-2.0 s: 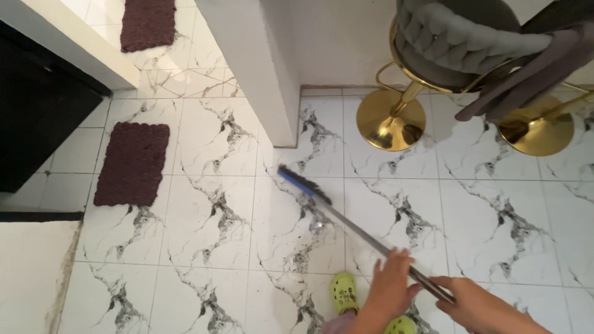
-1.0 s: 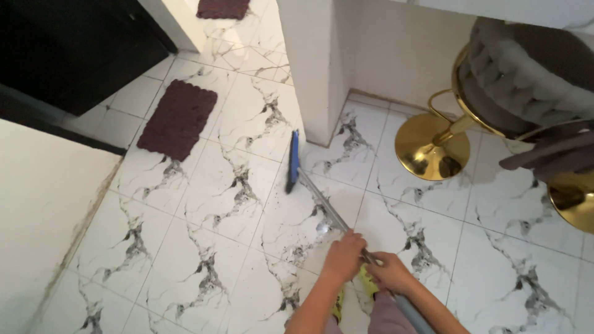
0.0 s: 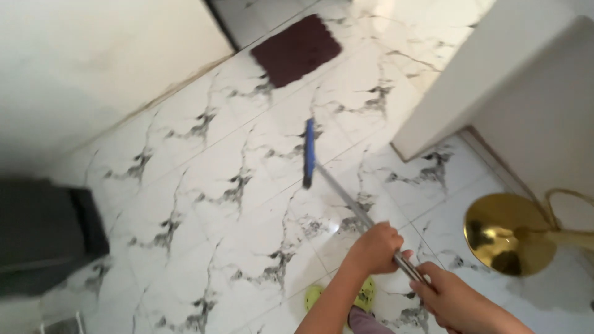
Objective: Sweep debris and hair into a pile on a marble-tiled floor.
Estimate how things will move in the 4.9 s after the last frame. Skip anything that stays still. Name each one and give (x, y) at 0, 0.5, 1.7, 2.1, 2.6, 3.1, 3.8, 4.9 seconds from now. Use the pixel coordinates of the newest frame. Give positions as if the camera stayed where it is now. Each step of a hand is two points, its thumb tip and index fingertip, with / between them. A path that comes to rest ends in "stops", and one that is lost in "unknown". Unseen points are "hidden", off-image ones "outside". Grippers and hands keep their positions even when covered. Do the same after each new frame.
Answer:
blue broom with gray metal handle: (353, 204) outside (261, 314) (353, 244) (348, 273) (373, 210) (184, 301) (252, 163)
pile of debris and hair: (312, 227) (312, 227) (312, 227) (312, 227) (312, 227) (320, 154) (339, 142) (339, 142)
left hand: (408, 254)/(392, 250) (261, 331)/(255, 331) (336, 331)/(325, 319) (412, 275)/(403, 265) (422, 299)/(414, 285) (416, 241)/(414, 235) (234, 295)/(232, 290) (278, 197)/(275, 185)
right hand: (408, 279)/(415, 284) outside outside (405, 282)/(403, 280) (422, 305)/(419, 302) (415, 253)/(415, 250) (242, 313)/(240, 311) (275, 201)/(277, 202)

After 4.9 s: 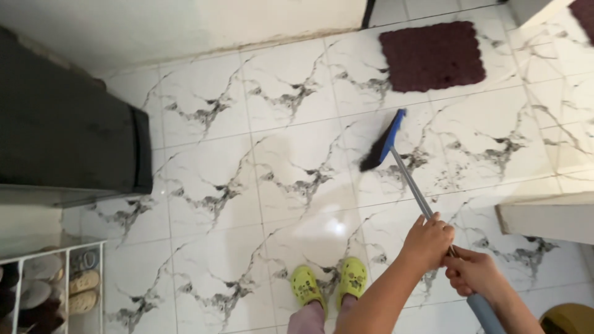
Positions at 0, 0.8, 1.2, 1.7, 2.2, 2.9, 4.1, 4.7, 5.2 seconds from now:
blue broom with gray metal handle: (418, 195) (352, 234) (456, 216) (257, 160) (177, 130) (220, 89) (118, 35) (133, 63) (97, 46)
left hand: (444, 253)/(444, 237) (407, 280)/(400, 270) (499, 269)/(491, 259) (305, 191)/(300, 186) (213, 156)/(209, 146) (260, 122)/(252, 108) (153, 61)/(151, 49) (162, 87)/(160, 86) (138, 78)/(136, 70)
right hand: (446, 259)/(442, 259) (403, 285)/(392, 277) (486, 281)/(483, 284) (307, 212)/(299, 203) (203, 156)/(208, 158) (253, 127)/(258, 124) (144, 57)/(148, 60) (156, 81)/(161, 88) (120, 68)/(123, 75)

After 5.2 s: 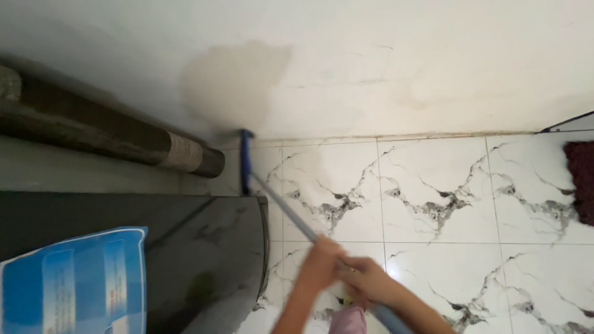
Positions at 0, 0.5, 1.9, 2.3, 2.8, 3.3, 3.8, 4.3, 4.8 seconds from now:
blue broom with gray metal handle: (295, 218) (329, 212) outside outside outside outside outside outside outside
left hand: (343, 268)/(343, 260) (375, 264)/(370, 257) outside outside outside outside outside outside outside
right hand: (339, 273)/(331, 270) (372, 265)/(367, 255) outside outside outside outside outside outside outside

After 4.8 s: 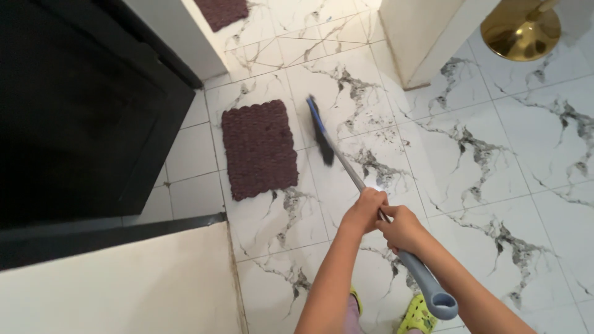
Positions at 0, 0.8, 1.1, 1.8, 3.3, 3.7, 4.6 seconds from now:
blue broom with gray metal handle: (355, 178) (470, 302) (421, 224) (534, 226) (455, 51) outside (427, 48)
pile of debris and hair: (380, 122) (380, 122) (430, 133) (345, 93) stops
left hand: (386, 218)/(384, 209) outside (433, 282)/(430, 272) (568, 286)/(562, 279) (476, 92)/(477, 87) (537, 33)/(530, 24) (456, 52)/(453, 55)
right hand: (379, 225)/(379, 216) outside (445, 299)/(439, 299) (586, 305)/(590, 316) (485, 82)/(478, 88) outside/(572, 23) (507, 42)/(493, 49)

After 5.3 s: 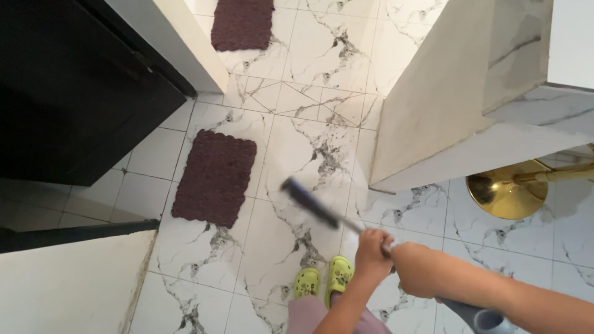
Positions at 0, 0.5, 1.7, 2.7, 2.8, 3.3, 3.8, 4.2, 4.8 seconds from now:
blue broom with gray metal handle: (357, 228) (374, 184) (351, 155) (264, 125) (267, 125) (306, 56) (209, 85) (264, 51) (263, 36)
left hand: (387, 241)/(386, 240) (402, 232)/(407, 222) (343, 203)/(358, 197) (311, 160)/(300, 157) (302, 158)/(299, 153) (336, 102)/(331, 95) (233, 116)/(229, 112) (285, 88)/(280, 86) (283, 64)/(276, 66)
right hand: (412, 277)/(400, 263) (412, 254)/(411, 239) (347, 213)/(340, 214) (305, 158)/(300, 152) (301, 150)/(296, 151) (338, 89)/(330, 85) (229, 106)/(225, 107) (267, 74)/(270, 73) (264, 60)/(271, 62)

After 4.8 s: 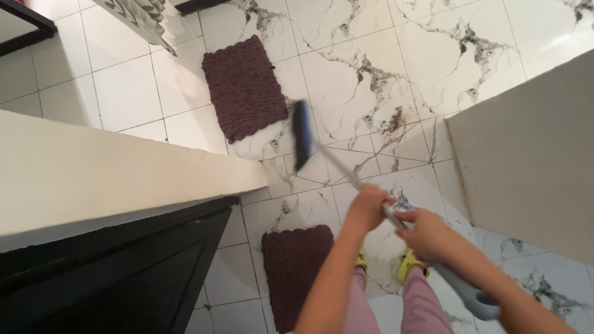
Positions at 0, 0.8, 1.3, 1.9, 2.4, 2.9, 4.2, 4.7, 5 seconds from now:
blue broom with gray metal handle: (353, 178) (381, 190) (454, 192) (440, 169) (469, 221) (485, 123) (310, 105) (295, 117) (361, 58)
left hand: (392, 202)/(381, 205) (423, 222)/(412, 222) (516, 282)/(491, 268) (441, 237)/(457, 222) (483, 283)/(485, 277) (482, 188)/(498, 176) (354, 137)/(353, 128) (339, 140)/(339, 133) (395, 93)/(395, 91)
right hand: (392, 232)/(390, 219) (423, 255)/(410, 237) (510, 312)/(502, 301) (439, 227)/(434, 230) (478, 301)/(473, 300) (499, 208)/(494, 195) (389, 148)/(368, 133) (353, 141)/(336, 131) (395, 116)/(393, 99)

